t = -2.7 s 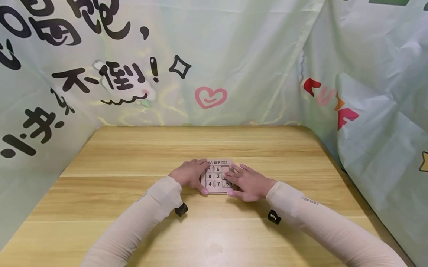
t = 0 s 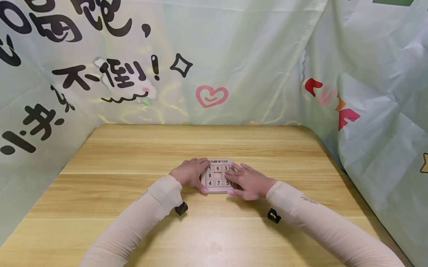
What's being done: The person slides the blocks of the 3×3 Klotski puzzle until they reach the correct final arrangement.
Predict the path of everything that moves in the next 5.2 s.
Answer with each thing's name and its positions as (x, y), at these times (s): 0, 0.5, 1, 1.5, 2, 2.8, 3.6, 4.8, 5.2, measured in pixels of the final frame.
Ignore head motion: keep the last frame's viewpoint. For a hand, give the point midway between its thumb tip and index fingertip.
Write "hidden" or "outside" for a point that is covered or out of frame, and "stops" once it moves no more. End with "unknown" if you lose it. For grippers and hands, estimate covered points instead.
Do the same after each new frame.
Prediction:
right hand: (230, 184) (229, 183) (223, 178) (222, 181) (224, 185) (226, 178) (223, 179) (227, 182) (231, 189)

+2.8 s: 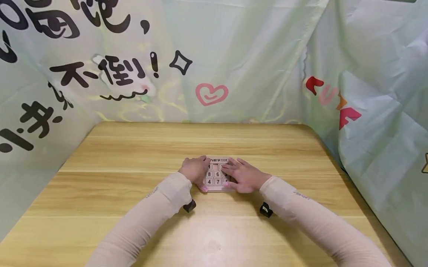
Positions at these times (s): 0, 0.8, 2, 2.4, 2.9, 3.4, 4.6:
right hand: (226, 177) (223, 178) (226, 181) (231, 188) (229, 181) (223, 190) (223, 186)

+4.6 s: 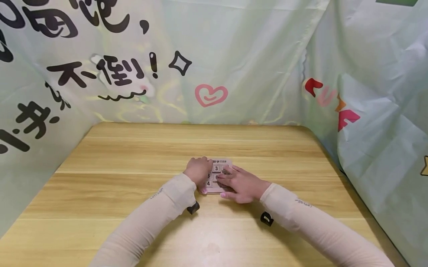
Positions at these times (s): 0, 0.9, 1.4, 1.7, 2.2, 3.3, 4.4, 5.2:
right hand: (222, 188) (221, 180) (221, 181) (221, 184) (223, 184) (219, 179) (227, 181) (221, 184)

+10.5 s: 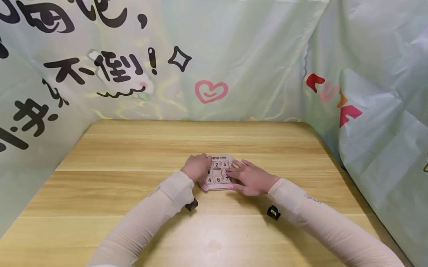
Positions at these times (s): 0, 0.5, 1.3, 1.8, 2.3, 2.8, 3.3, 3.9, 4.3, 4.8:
right hand: (230, 180) (223, 175) (222, 175) (217, 179) unknown

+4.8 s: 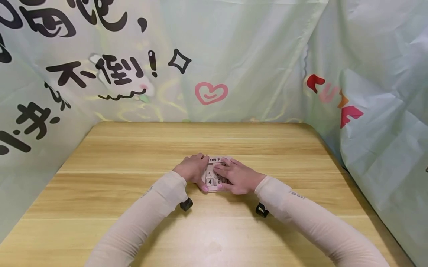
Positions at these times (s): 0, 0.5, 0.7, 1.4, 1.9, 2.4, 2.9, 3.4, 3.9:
right hand: (219, 179) (213, 177) (212, 177) (227, 175) (221, 175) (229, 180) (229, 176) (224, 178) (221, 182)

